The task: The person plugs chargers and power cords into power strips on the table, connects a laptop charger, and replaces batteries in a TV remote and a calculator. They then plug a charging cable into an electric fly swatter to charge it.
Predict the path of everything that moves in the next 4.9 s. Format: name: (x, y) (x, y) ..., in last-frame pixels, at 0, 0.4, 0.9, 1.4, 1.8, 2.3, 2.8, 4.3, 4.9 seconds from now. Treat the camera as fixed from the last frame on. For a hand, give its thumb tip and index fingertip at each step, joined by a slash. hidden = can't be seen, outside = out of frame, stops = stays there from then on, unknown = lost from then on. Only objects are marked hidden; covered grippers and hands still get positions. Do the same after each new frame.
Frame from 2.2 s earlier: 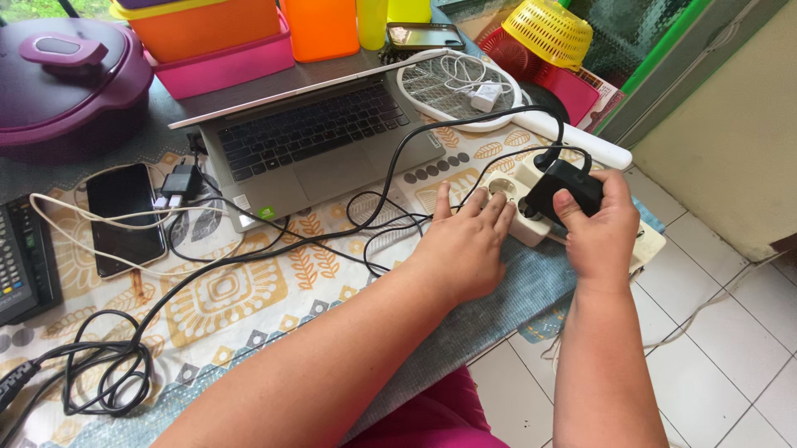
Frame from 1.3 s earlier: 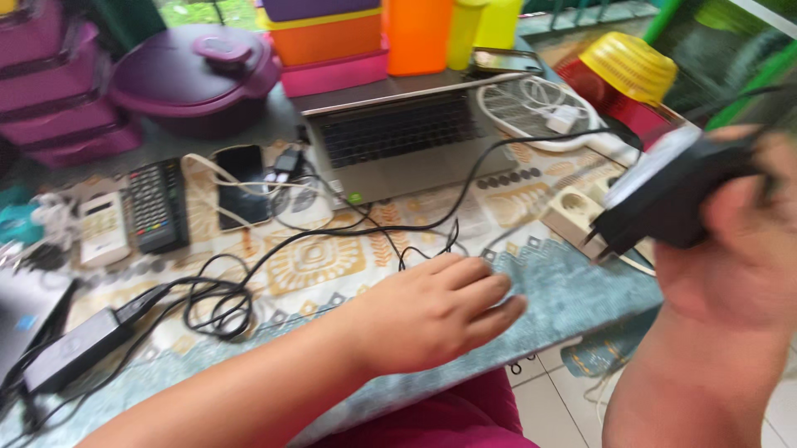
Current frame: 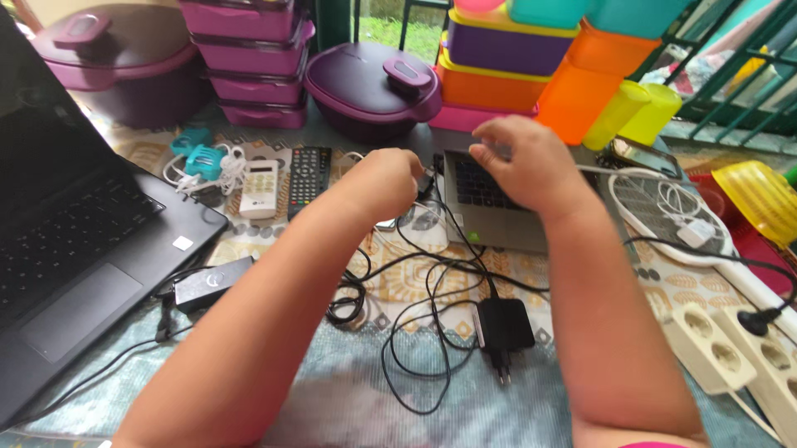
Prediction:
silver laptop: (498, 199) (547, 194) (519, 185) (554, 174) (546, 177) (540, 178) (535, 178) (511, 168) (541, 186)
left hand: (407, 187)/(420, 175) (438, 162)/(437, 160) (432, 149)/(431, 151) (468, 121)/(459, 153) (467, 134)/(459, 151) (466, 148)/(461, 146) (463, 137)/(465, 150) (414, 162)/(394, 167) (413, 191)/(395, 193)
right hand: (470, 149)/(478, 133) (461, 143)/(481, 147) (494, 123)/(502, 131) (585, 118)/(588, 122) (576, 119)/(584, 122) (573, 118)/(583, 121) (579, 116)/(589, 117) (513, 106)/(523, 113) (480, 129)/(494, 138)

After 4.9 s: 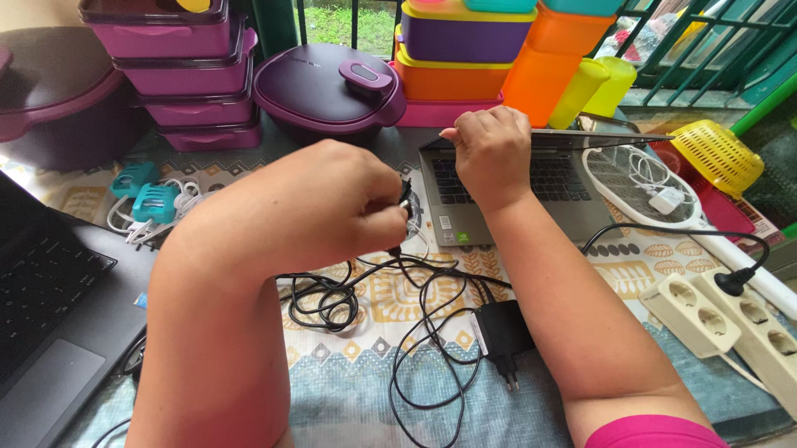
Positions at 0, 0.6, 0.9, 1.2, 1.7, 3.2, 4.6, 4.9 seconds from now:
black square laptop charger with thin cable: (502, 330) (515, 329) (505, 334) (544, 328) (566, 310) (554, 289) (723, 259) outside
left hand: (389, 220)/(367, 222) (439, 246)/(411, 237) (481, 263)/(460, 257) (544, 244)/(537, 246) (488, 347)/(470, 329) (541, 254)/(543, 243) (558, 313)/(583, 222) (503, 212)/(496, 210)
right hand: (446, 125)/(462, 134) (489, 213)/(507, 199) (497, 366)/(492, 296) (527, 333)/(534, 299) (566, 312)/(569, 279) (600, 292)/(568, 225) outside/(756, 209) outside

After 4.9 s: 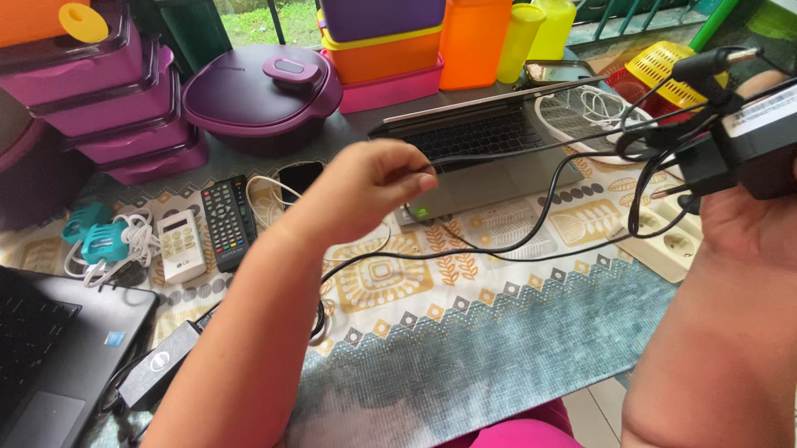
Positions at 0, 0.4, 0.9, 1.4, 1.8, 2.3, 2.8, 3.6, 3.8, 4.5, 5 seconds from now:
black square laptop charger with thin cable: (751, 139) (735, 150) (446, 206) (420, 175) (418, 180) (432, 177) (419, 183) stops
black Dell power adapter with thick cord: (159, 365) (159, 365) (159, 365) (159, 365) (159, 365) (159, 365) (159, 365) (537, 210) (539, 204) (543, 200) (551, 207)
left hand: (433, 181)/(430, 180) (422, 163)/(419, 170) (397, 182)/(394, 158) (413, 212)/(389, 174) (422, 220)/(401, 164) (445, 201)/(428, 156) (637, 260)/(635, 224) (672, 210)/(679, 201) (678, 215)/(687, 199) (681, 211)/(691, 200) (671, 209)/(673, 198)
right hand: outside/(785, 99) (779, 162)/(768, 109) (445, 205)/(431, 181) (420, 182)/(415, 151) (418, 185)/(425, 159) (538, 166)/(535, 156) (782, 196)/(777, 184) (709, 201)/(718, 190) (711, 201)/(722, 194) (721, 196)/(723, 186) (746, 179)/(747, 176)

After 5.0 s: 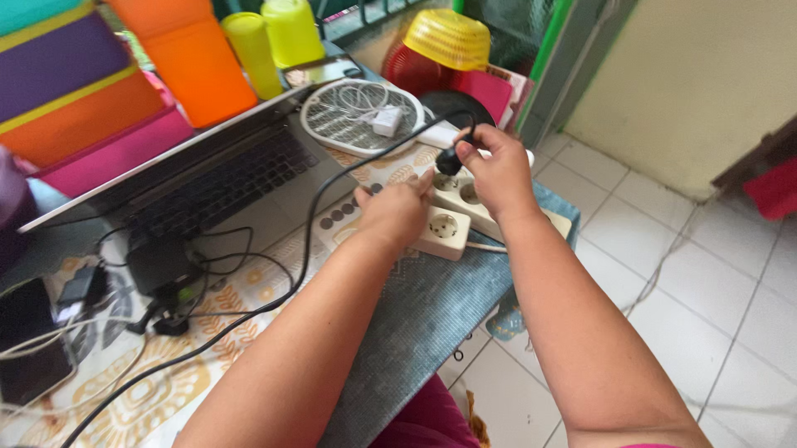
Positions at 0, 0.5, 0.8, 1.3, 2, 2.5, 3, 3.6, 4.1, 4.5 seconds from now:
black Dell power adapter with thick cord: (308, 236) (298, 264) (194, 340) outside outside (75, 439) outside outside outside outside
left hand: (426, 191)/(431, 176) (309, 366)/(301, 366) (106, 447)/(63, 395) outside outside outside outside outside outside outside
right hand: (460, 147)/(461, 143) (446, 115)/(447, 110) (295, 155)/(295, 134) (144, 212)/(144, 202) (178, 338)/(178, 325) (206, 344)/(207, 334) (130, 410)/(118, 396) (23, 447)/outside outside outside

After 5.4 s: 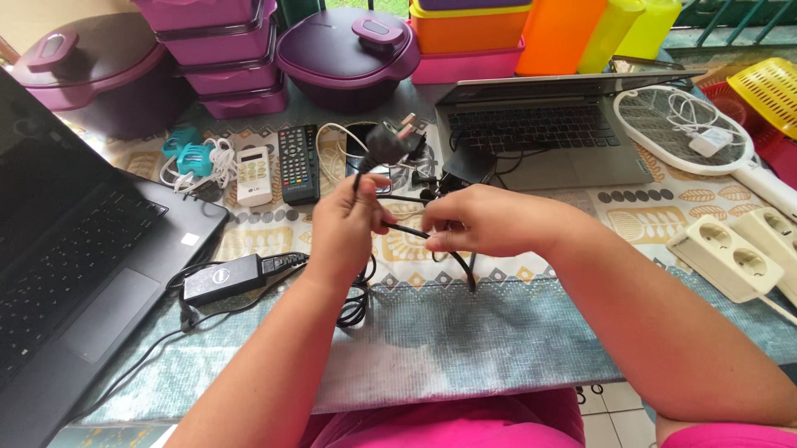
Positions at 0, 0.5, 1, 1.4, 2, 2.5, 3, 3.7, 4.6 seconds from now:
black Dell power adapter with thick cord: (374, 230) (314, 224) (93, 334) outside outside outside outside outside (201, 285)
left hand: (371, 180)/(387, 187) (220, 131)/(252, 123) outside/(31, 253) (66, 333)/(121, 325) outside/(3, 386) outside outside outside (265, 308)/(240, 251)
right hand: (435, 248)/(436, 237) (509, 240)/(497, 232) (358, 238)/(349, 218) (12, 353)/outside outside (54, 370)/(35, 350) (43, 375)/(19, 358) outside/(4, 271) (275, 208)/(273, 191)

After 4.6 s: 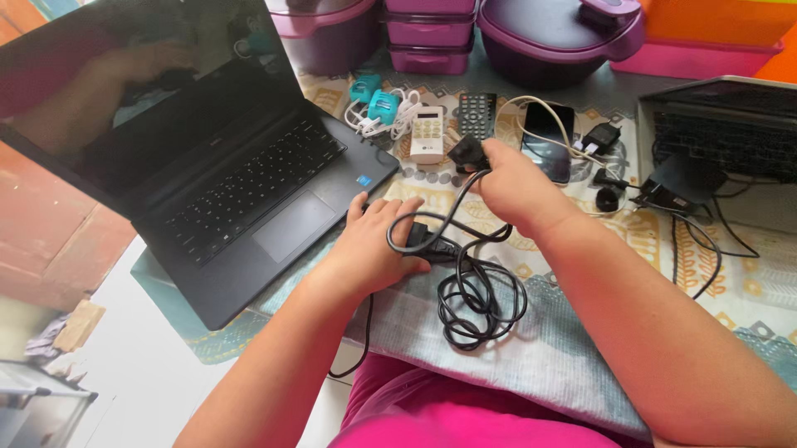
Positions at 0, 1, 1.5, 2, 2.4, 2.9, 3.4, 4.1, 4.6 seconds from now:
black Dell power adapter with thick cord: (442, 243) (255, 152) (254, 182) (268, 185) (285, 187) (294, 185) stops
black TV remote: (476, 118) (476, 118) (476, 118) (476, 118) (476, 118) (476, 118) (476, 118) (489, 122) (482, 144)
left hand: (427, 274)/(419, 213) (241, 170)/(202, 144) (234, 187)/(206, 156) (247, 206)/(219, 145) (292, 218)/(284, 176) (313, 250)/(291, 147) (507, 189)/(474, 129) (488, 153)/(469, 115) (477, 162)/(456, 129)
right hand: (462, 180)/(463, 162) (313, 116)/(323, 58) (306, 176)/(315, 118) (315, 189)/(325, 119) (310, 203)/(322, 128) (421, 269)/(387, 214) (538, 287)/(517, 257) (547, 306)/(528, 272) (551, 301)/(532, 267)

